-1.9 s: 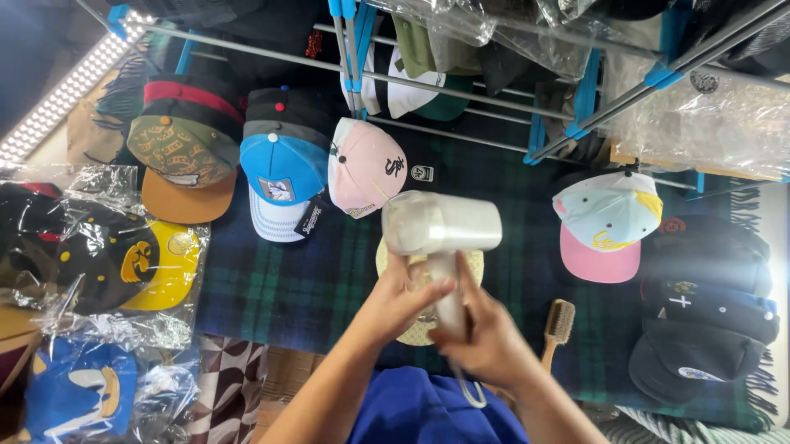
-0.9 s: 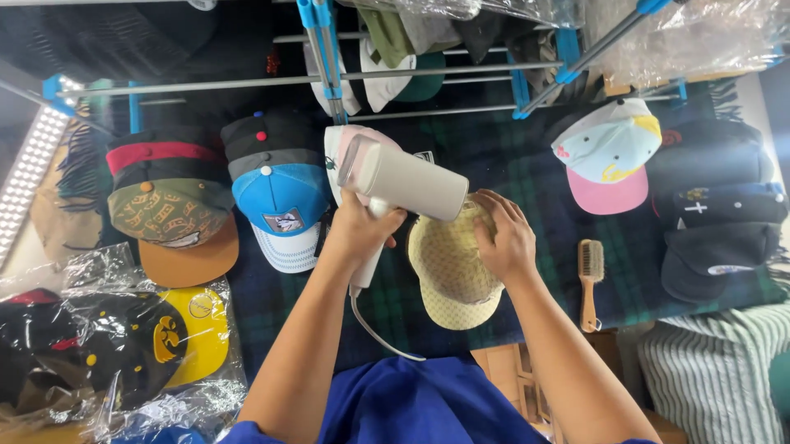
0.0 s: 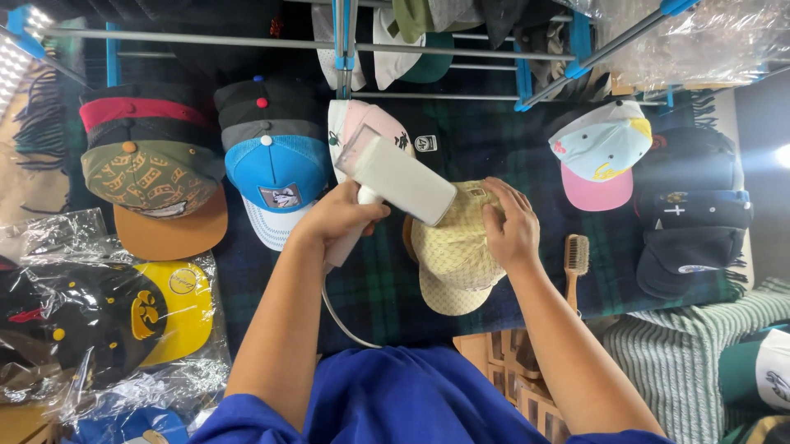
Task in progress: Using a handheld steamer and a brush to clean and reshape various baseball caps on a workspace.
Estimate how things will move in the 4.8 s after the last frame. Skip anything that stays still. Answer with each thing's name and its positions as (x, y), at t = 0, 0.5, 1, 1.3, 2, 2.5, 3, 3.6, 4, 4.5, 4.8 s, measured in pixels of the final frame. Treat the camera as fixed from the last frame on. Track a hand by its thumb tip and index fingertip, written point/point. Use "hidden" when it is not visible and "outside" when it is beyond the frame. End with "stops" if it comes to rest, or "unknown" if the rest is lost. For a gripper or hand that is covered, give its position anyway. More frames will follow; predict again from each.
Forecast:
white handheld steamer: (390, 185) (459, 180) (484, 172) (435, 182) (358, 241) (403, 305) (533, 418) (518, 416) (532, 423) (591, 402) (593, 412)
left hand: (388, 208)/(376, 194) (431, 218)/(398, 177) (443, 202)/(410, 168) (400, 213)/(383, 199) (376, 267)/(368, 252) (401, 286)/(386, 280) (453, 320)/(436, 317) (456, 332)/(437, 329) (468, 346)/(459, 353) (538, 326)/(524, 290) (534, 332)/(517, 295)
right hand: (490, 204)/(485, 182) (495, 201)/(486, 184) (503, 203)/(489, 185) (503, 201)/(487, 184) (504, 204)/(487, 193) (485, 204)/(467, 205) (466, 214)/(447, 197) (468, 212)/(452, 197) stops

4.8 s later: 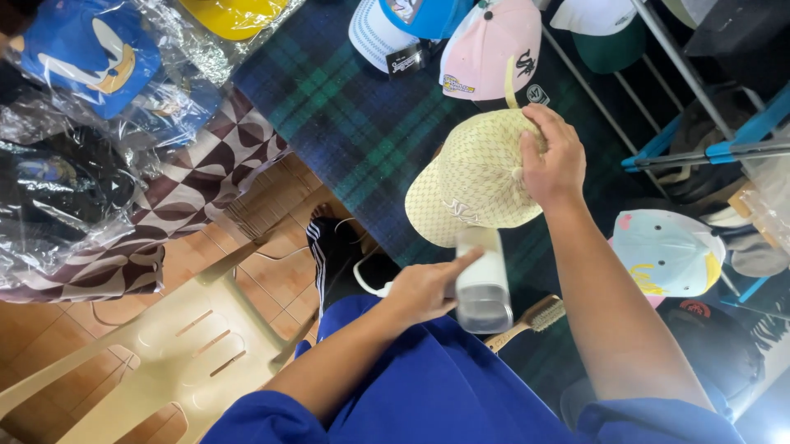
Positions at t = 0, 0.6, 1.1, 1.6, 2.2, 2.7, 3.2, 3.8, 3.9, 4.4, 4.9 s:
white handheld steamer: (478, 281) (402, 197) (447, 208) (456, 275) (446, 288) (530, 289) (554, 240) (564, 232) stops
wooden brush: (531, 322) (531, 322) (531, 322) (531, 322) (531, 322) (531, 322) (531, 322) (535, 328) (532, 329) (476, 277) (501, 235)
left hand: (456, 297)/(480, 248) (413, 218)/(412, 214) (443, 237)/(438, 190) (432, 269)/(455, 236) (413, 285)/(440, 249) (494, 305)/(526, 250) (484, 188)/(506, 187) (532, 108)/(551, 114) (549, 144)/(571, 141) (540, 181)/(571, 172) (539, 184)/(568, 174)
right hand: (527, 134)/(524, 113) (527, 136)/(525, 115) (523, 136)/(522, 114) (523, 135)/(523, 113) (551, 181)/(553, 158) (475, 329)/(470, 301) (530, 246)/(526, 241) (504, 313)/(535, 307) (499, 319)/(534, 315) (453, 298)/(469, 293) (473, 243)/(491, 245)

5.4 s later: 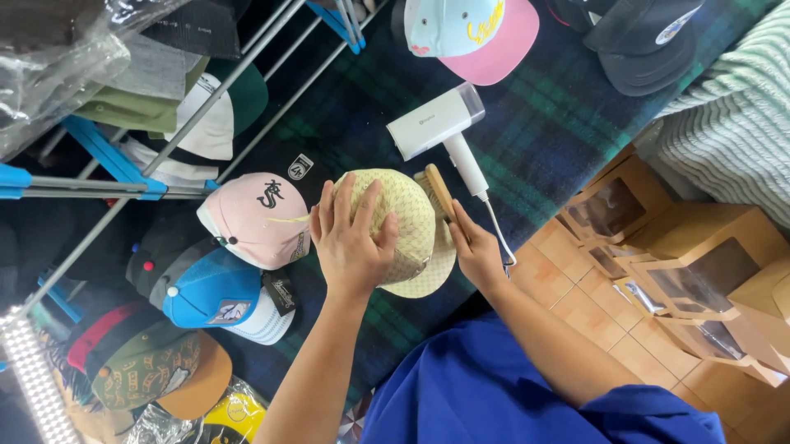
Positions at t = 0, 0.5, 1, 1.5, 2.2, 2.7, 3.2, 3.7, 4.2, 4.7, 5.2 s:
wooden brush: (444, 203) (452, 239) (423, 181) (410, 229) (314, 225) (479, 245) (442, 188) (422, 290) (504, 199) (542, 134) (533, 124)
pale yellow patterned baseball cap: (402, 231) (402, 231) (402, 231) (402, 231) (411, 230) (396, 228) (388, 231) stops
left hand: (391, 215)/(379, 184) (356, 211)/(342, 186) (273, 255)/(300, 214) (320, 281)/(307, 254) (412, 290)/(409, 286) (399, 294)/(403, 284) (400, 293)/(403, 285) (355, 294)/(395, 272) (349, 294)/(371, 279) (361, 285)/(370, 276) (334, 276)/(331, 265)
right hand: (455, 233)/(459, 207) (468, 271)/(468, 243) (444, 202)/(432, 180) (438, 237)/(413, 221) (329, 227)/(327, 228) (486, 275)/(482, 278) (443, 221)/(447, 195) (444, 303)/(425, 293) (528, 207)/(522, 207) (502, 125)/(498, 134) (418, 202)/(402, 170)

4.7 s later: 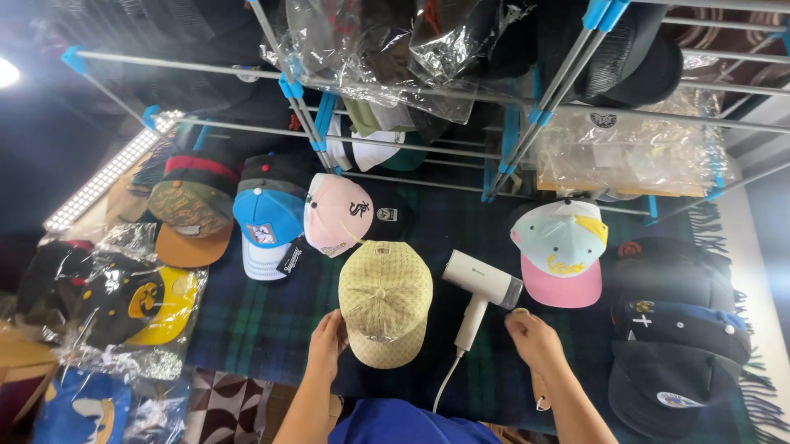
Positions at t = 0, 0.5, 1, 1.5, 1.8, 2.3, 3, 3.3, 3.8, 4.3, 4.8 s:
pale yellow patterned baseball cap: (385, 301) (385, 302) (387, 300) (383, 321) (396, 302) (382, 298) stops
left hand: (338, 309)/(347, 312) (336, 284)/(340, 278) (329, 296)/(329, 263) (318, 313)/(327, 272) (339, 291)/(343, 264) (355, 287)/(352, 253) (374, 268)/(371, 243) (373, 269)/(368, 246) (371, 267)/(366, 244) (372, 267)/(365, 244) (371, 272)/(366, 251)
right hand: (514, 326)/(507, 329) (422, 305)/(434, 281) (435, 298)/(444, 273) (434, 321)/(441, 302) (437, 292)/(445, 284) (390, 281)/(411, 256) (396, 281)/(413, 254) stops

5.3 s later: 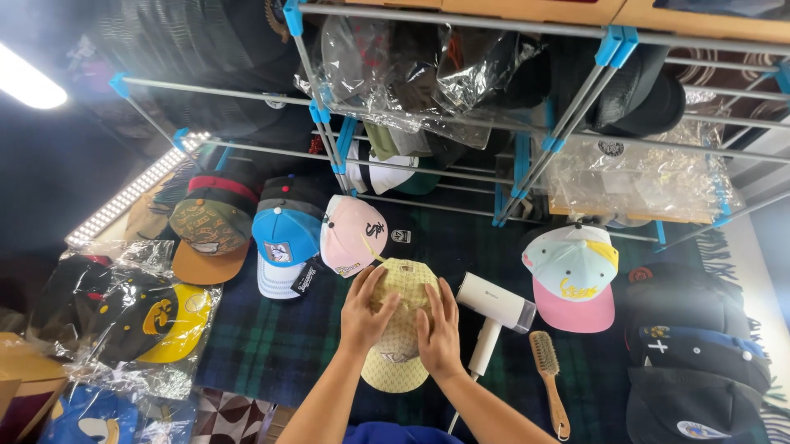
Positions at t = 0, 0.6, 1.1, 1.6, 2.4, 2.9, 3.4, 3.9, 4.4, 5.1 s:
left hand: (396, 294)/(384, 268) (393, 292)/(382, 267) (395, 297)/(387, 266) (366, 276)/(380, 261) (352, 310)/(362, 310) (357, 329)/(376, 338) (364, 353)/(377, 361) (367, 365)/(375, 372) (355, 325)/(348, 298) (355, 341)/(347, 279)
right hand: (421, 311)/(427, 284) (401, 289)/(412, 268) (413, 284)/(420, 266) (423, 282)/(429, 270) (451, 314)/(450, 315) (441, 358)/(431, 361) (434, 360)/(419, 364) (429, 374)/(419, 377) (456, 338)/(462, 325) (473, 324)/(476, 294)

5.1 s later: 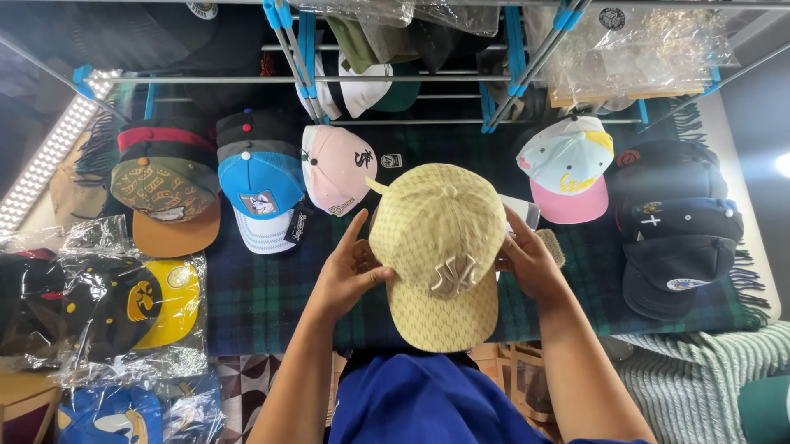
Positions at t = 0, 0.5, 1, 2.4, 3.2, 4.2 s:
pale yellow patterned baseball cap: (441, 250) (484, 299) (443, 284) (417, 282) (413, 262) (406, 236)
left hand: (391, 275)/(361, 213) (425, 312)/(422, 288) (389, 292)/(386, 282) (354, 267)/(354, 261) (428, 266)/(374, 231) (382, 210)/(369, 196)
right hand: (502, 233)/(497, 202) (547, 251)/(528, 235) (491, 250)/(483, 240) (472, 251)/(465, 251) (427, 235)/(449, 203) (438, 204)/(436, 182)

